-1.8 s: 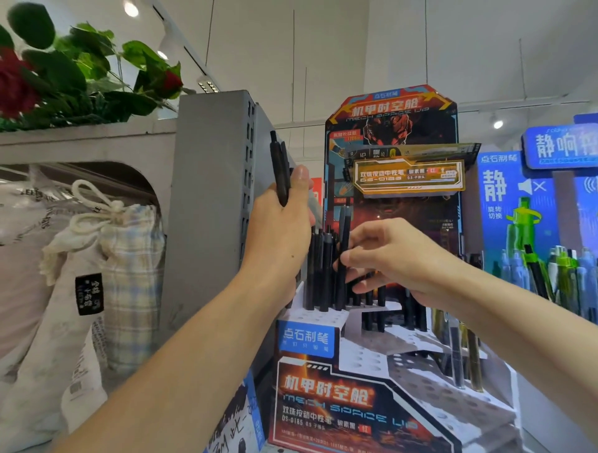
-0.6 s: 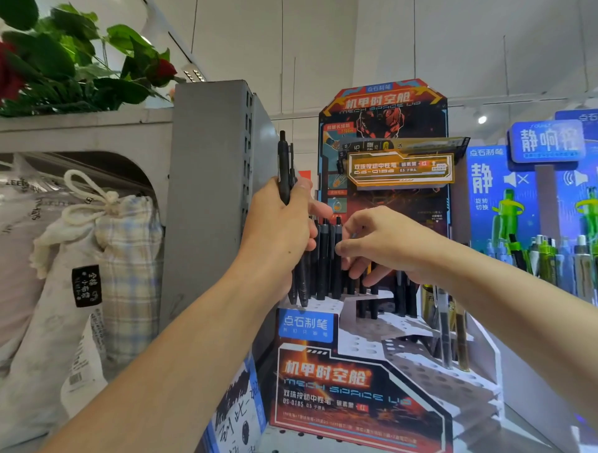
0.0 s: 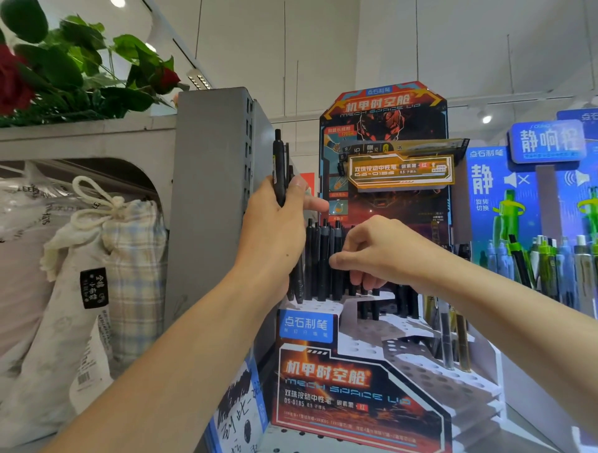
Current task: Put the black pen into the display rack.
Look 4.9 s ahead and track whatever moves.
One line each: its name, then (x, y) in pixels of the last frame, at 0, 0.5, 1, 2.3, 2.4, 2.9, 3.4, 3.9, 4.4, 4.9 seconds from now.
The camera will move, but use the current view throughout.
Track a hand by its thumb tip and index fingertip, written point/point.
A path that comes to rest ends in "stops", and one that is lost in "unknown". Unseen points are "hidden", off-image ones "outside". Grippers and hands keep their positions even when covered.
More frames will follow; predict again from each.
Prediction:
small bunch of black pens: (284, 204) (296, 208) (302, 209) (296, 211) (294, 210) (298, 211) (297, 211) (297, 209) (299, 204) (297, 210)
black pen: hidden hidden hidden (346, 232) (345, 232) (334, 242) (324, 252) (324, 258) hidden hidden
left hand: (294, 174)/(314, 188) (310, 180)/(317, 182) (316, 178)/(322, 183) (319, 196)/(324, 199) (315, 197)/(321, 197) (319, 206)/(325, 204) (316, 202)/(323, 204) (314, 182)/(322, 186) (319, 173)/(330, 189) (311, 195)/(320, 188)
right hand: (328, 262)/(342, 273) (331, 272)/(326, 280) (336, 299)/(330, 309) (340, 215)/(344, 176) (340, 214)/(344, 172) (332, 212)/(333, 184) (325, 211)/(322, 217) (322, 197)/(317, 201) (315, 196)/(306, 206) (317, 182)/(317, 176)

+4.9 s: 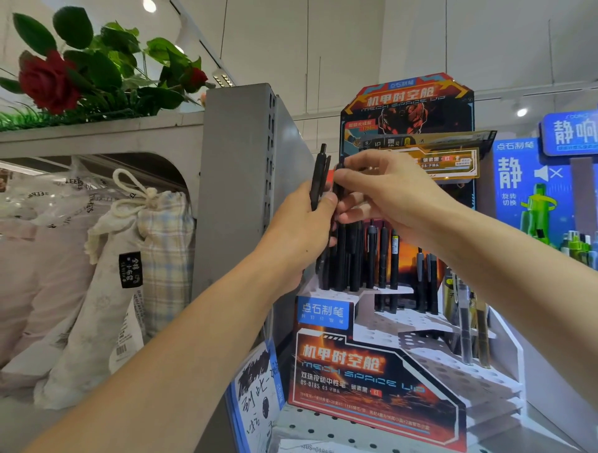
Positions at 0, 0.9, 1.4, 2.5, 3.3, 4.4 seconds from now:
small bunch of black pens: (316, 201) (312, 189) (322, 196) (345, 224) (342, 236) (340, 252)
black pen: (334, 219) (329, 231) (326, 248) (324, 263) stops
left hand: (330, 186)/(339, 180) (310, 175)/(322, 188) (319, 178)/(330, 180) (345, 223)/(345, 224) (377, 446)/(371, 419) (383, 452)/(379, 434)
right hand: (337, 174)/(337, 168) (328, 197)/(330, 190) (318, 215)/(325, 206) (347, 182)/(346, 188) (346, 199)/(351, 197) (336, 232)/(338, 209)

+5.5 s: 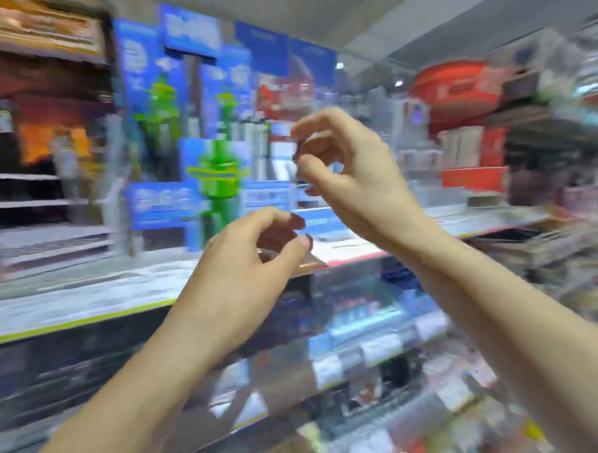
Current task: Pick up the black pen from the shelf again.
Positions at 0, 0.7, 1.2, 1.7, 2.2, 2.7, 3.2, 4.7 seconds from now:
left hand: (327, 235)/(327, 227) (589, 214)/(580, 214) (558, 218)/(546, 215) (495, 231)/(472, 228) (490, 234)/(463, 234) (484, 239)/(481, 238) (480, 233)/(469, 238) (478, 240)/(481, 237)
right hand: (333, 165)/(320, 146) outside (551, 218)/(547, 215) (492, 230)/(489, 228) (487, 229)/(493, 224) (470, 232)/(478, 231) (481, 230)/(484, 228) (489, 238)/(480, 237)

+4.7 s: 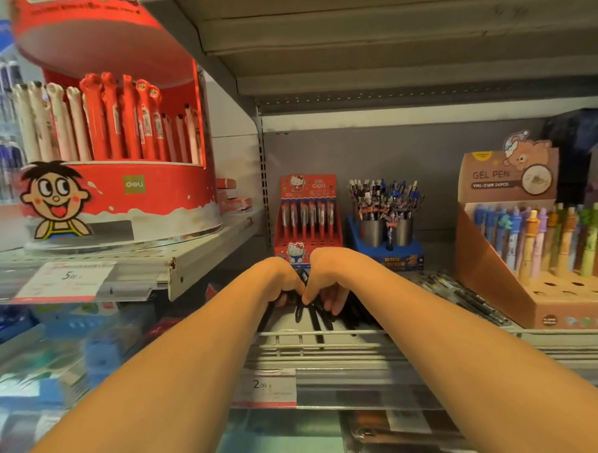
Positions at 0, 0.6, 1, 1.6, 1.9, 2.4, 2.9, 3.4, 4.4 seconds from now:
bunch of black pens: (285, 299) (287, 296) (289, 287) (280, 294) (280, 295) (278, 288) (273, 270) (266, 266) (262, 223)
black pen with label: hidden hidden hidden (331, 276) (321, 270) (343, 240) (304, 230) (302, 244) (339, 233)
left hand: (301, 298)/(296, 293) (305, 290)/(302, 289) (306, 280)/(303, 280) (304, 287)/(297, 283) (311, 292)/(306, 287) (306, 277)/(302, 283) (301, 247)/(307, 259) (290, 245)/(293, 249) (280, 193)/(281, 202)
right hand: (308, 301)/(319, 293) (313, 292)/(321, 289) (313, 288)/(323, 287) (326, 261)/(320, 271) (318, 275)/(313, 277) (330, 247)/(340, 240) (299, 267)/(297, 257) (290, 255)/(290, 269) (336, 235)/(335, 251)

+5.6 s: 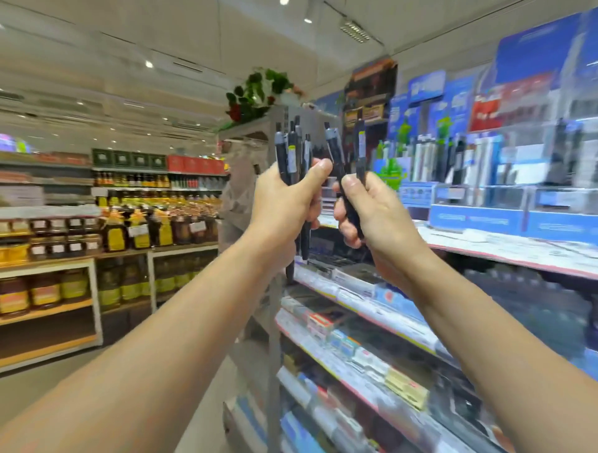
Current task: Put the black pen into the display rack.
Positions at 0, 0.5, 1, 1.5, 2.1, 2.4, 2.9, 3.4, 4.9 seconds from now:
bunch of black pens: (294, 187) (270, 186) (283, 174) (296, 150) (299, 143) stops
black pen with label: (361, 177) (299, 183) (301, 168) (326, 150) (322, 148) (325, 152) (325, 154) (323, 160) (324, 161)
black pen: (339, 173) (290, 183) (294, 172) (304, 153) stops
left hand: (325, 166)/(323, 169) (289, 175)/(284, 184) (295, 162)/(293, 168) (303, 145)/(304, 147) (307, 139)/(304, 142) stops
right hand: (349, 177)/(337, 192) (292, 183)/(285, 193) (297, 171)/(294, 179) (324, 150)/(323, 153) (320, 147)/(320, 150) (322, 152)/(325, 152) (323, 153)/(326, 154) (322, 163)/(325, 164) (320, 162)/(326, 166)

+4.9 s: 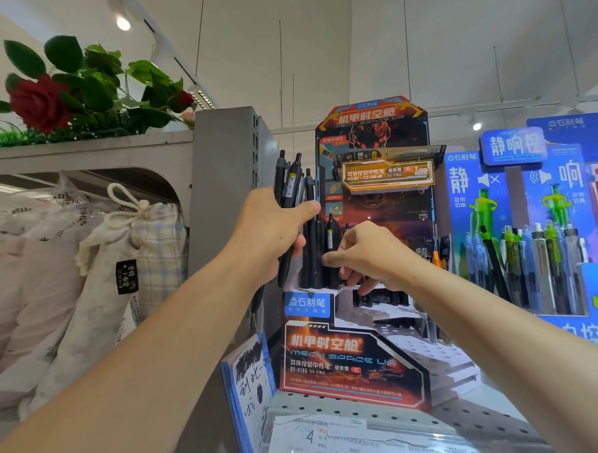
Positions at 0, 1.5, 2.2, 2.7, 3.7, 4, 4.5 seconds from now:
bunch of black pens: (288, 210) (288, 217) (289, 217) (289, 219) (298, 223) (296, 225) (257, 226)
black pen: (311, 224) (333, 233) (331, 252) (331, 251) hidden hidden hidden
black pen: hidden hidden hidden hidden (317, 246) (331, 223) (309, 233)
left hand: (315, 201)/(308, 204) (310, 194)/(306, 200) (308, 192)/(308, 202) (308, 194)/(305, 198) (318, 197)/(322, 208) (311, 203)/(319, 214) (277, 204)/(283, 216)
right hand: (323, 255)/(337, 264) (324, 244)/(335, 237) (319, 257)/(335, 268) (321, 256)/(337, 273) (318, 225)/(317, 232) (335, 203)/(330, 206) (301, 215)/(313, 221)

